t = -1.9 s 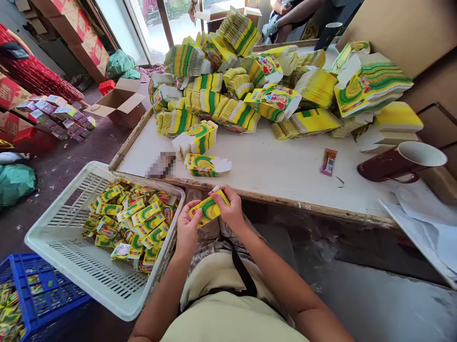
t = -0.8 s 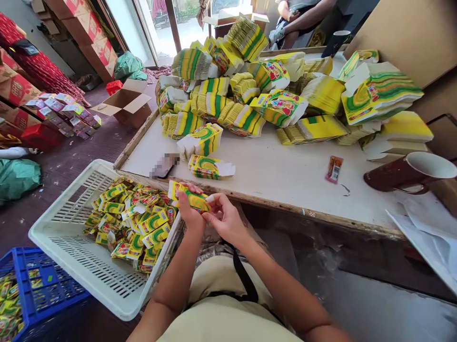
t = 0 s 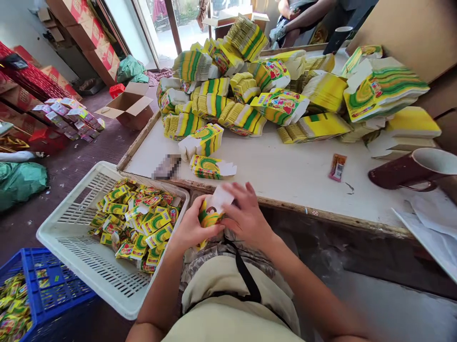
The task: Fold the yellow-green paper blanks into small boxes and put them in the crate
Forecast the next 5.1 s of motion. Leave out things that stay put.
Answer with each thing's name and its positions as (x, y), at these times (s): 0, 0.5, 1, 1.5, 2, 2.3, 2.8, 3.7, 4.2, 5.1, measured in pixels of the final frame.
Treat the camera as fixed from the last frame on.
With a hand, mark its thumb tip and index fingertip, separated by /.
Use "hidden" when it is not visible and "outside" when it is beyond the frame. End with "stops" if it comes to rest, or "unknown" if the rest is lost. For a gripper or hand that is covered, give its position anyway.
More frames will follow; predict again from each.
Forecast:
yellow-green paper box: (211, 164) (211, 164) (211, 164) (211, 164) (211, 164) (211, 164) (207, 163) (200, 199) (212, 207) (214, 203)
left hand: (222, 229)/(214, 199) (216, 225)/(214, 214) (218, 224)/(217, 209) (210, 220)/(209, 202) (204, 204)/(194, 194) (203, 202)/(196, 194) unknown
right hand: (219, 219)/(215, 205) (220, 211)/(200, 205) (207, 215)/(205, 190) (217, 217)/(208, 205) (222, 209)/(215, 202) (222, 210)/(221, 197) (215, 172)/(215, 162) (212, 206)/(212, 200) (219, 218)/(216, 206) (225, 209)/(218, 199)

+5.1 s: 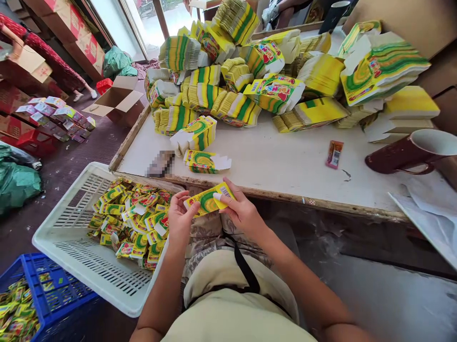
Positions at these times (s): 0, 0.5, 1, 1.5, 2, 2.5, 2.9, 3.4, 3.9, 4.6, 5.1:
yellow-green paper box: (206, 160) (206, 160) (202, 159) (188, 195) (188, 201) (211, 208) (219, 215) (210, 202) (207, 205) hidden hidden
yellow-green paper box: hidden hidden hidden (205, 162) (205, 162) (205, 162) (205, 162) (205, 162) (205, 162) (200, 164) (191, 204)
right hand: (221, 206)/(213, 196) (212, 212)/(218, 196) (206, 171)/(209, 156) (201, 212)/(203, 191) (198, 215)/(205, 202) (215, 217)/(211, 221) (213, 211)/(207, 193) (219, 206)/(213, 190) (217, 211)/(217, 202) (214, 175)/(211, 161) (203, 218)/(202, 204)

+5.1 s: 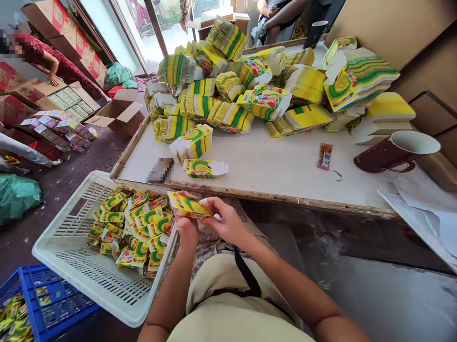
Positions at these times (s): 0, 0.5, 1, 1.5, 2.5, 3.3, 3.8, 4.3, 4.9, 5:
yellow-green paper box: (190, 205) (208, 210) (220, 211) (223, 214) (206, 206) (162, 206) hidden hidden hidden hidden
yellow-green paper box: (204, 167) (204, 167) (204, 167) (204, 167) (204, 167) (204, 167) (198, 168) (189, 205) (209, 208) (209, 209)
left hand: (182, 213)/(187, 197) (213, 246)/(203, 201) (219, 227)/(214, 202) (218, 229)/(219, 203) (199, 206)/(191, 198) (155, 205)/(153, 206) (190, 200)/(185, 193) (175, 213)/(187, 199) (216, 225)/(206, 196) (215, 222)/(204, 194)
right hand: (202, 220)/(201, 206) (217, 217)/(212, 220) (223, 220)/(221, 207) (224, 201)/(202, 201) (218, 214)/(210, 207) (202, 201)/(205, 177) (210, 179)/(208, 168) (197, 221)/(199, 208) (213, 217)/(211, 200) (216, 210)/(223, 182)

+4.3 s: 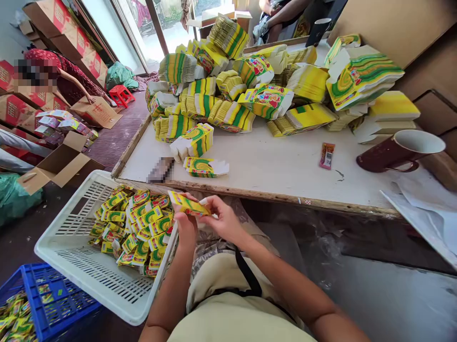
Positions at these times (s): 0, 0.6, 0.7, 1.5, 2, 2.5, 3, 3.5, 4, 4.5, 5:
yellow-green paper box: (190, 204) (211, 207) (210, 208) (212, 216) (206, 210) (199, 208) hidden hidden hidden hidden hidden
yellow-green paper box: (204, 165) (204, 165) (204, 165) (204, 165) (204, 165) (204, 165) (201, 163) (184, 205) (210, 202) (217, 216) (210, 203)
left hand: (176, 213)/(188, 198) (217, 225)/(207, 195) (216, 222)/(205, 194) (217, 223)/(204, 196) (199, 206)/(194, 199) (190, 205)/(186, 202) (164, 208)/(159, 205) (176, 201)/(186, 196) (193, 230)/(192, 191) (218, 225)/(214, 206) (208, 210)/(190, 196)
right hand: (198, 221)/(200, 207) (214, 216)/(212, 199) (217, 209)/(224, 182) (218, 218)/(205, 202) (222, 216)/(213, 211) (211, 215)/(206, 195) (208, 172)/(208, 162) (194, 227)/(198, 207) (223, 203)/(216, 208) (212, 212)/(201, 197) (220, 207)/(212, 193)

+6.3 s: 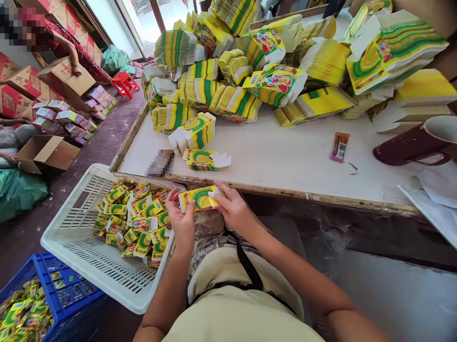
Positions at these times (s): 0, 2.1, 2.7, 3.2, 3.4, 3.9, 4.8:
yellow-green paper box: (205, 157) (219, 166) (190, 199) (208, 198) (210, 198) (224, 199) (217, 199)
small stack of yellow-green paper blanks: (205, 160) (220, 169) (229, 171) stops
left hand: (193, 199)/(176, 190) (209, 170)/(203, 168) (174, 194)/(197, 186) (202, 200)/(197, 193) (204, 195)/(201, 191) (225, 214)/(217, 192) (216, 211)/(212, 193)
right hand: (214, 205)/(208, 199) (231, 175)/(227, 168) (204, 224)/(208, 202) (227, 201)/(222, 200) (225, 197)/(222, 199) (230, 200)/(238, 171) (225, 207)/(216, 198)

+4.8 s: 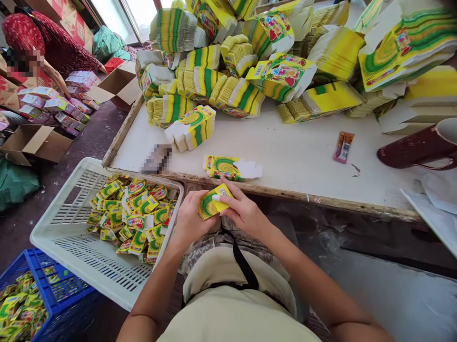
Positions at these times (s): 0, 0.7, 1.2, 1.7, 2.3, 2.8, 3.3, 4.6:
yellow-green paper box: (215, 201) (195, 194) hidden hidden hidden hidden hidden hidden
yellow-green paper box: (230, 166) (230, 166) (218, 173) (201, 194) (221, 205) (219, 213) (216, 210) (134, 204)
yellow-green paper box: hidden hidden hidden (224, 169) (224, 169) (224, 169) (224, 169) (197, 198)
left hand: (213, 212)/(209, 194) (194, 203)/(182, 187) (212, 202)/(205, 185) (195, 200)/(205, 192) (227, 221)/(220, 191) (223, 218)/(219, 193) (219, 218)/(214, 200) (194, 197)/(199, 186)
right hand: (223, 210)/(214, 199) (217, 196)/(223, 169) (227, 184)/(230, 172) (215, 206)/(217, 200) (232, 213)/(238, 189) (223, 216)/(214, 197) (227, 218)/(219, 213) (204, 220)/(210, 201)

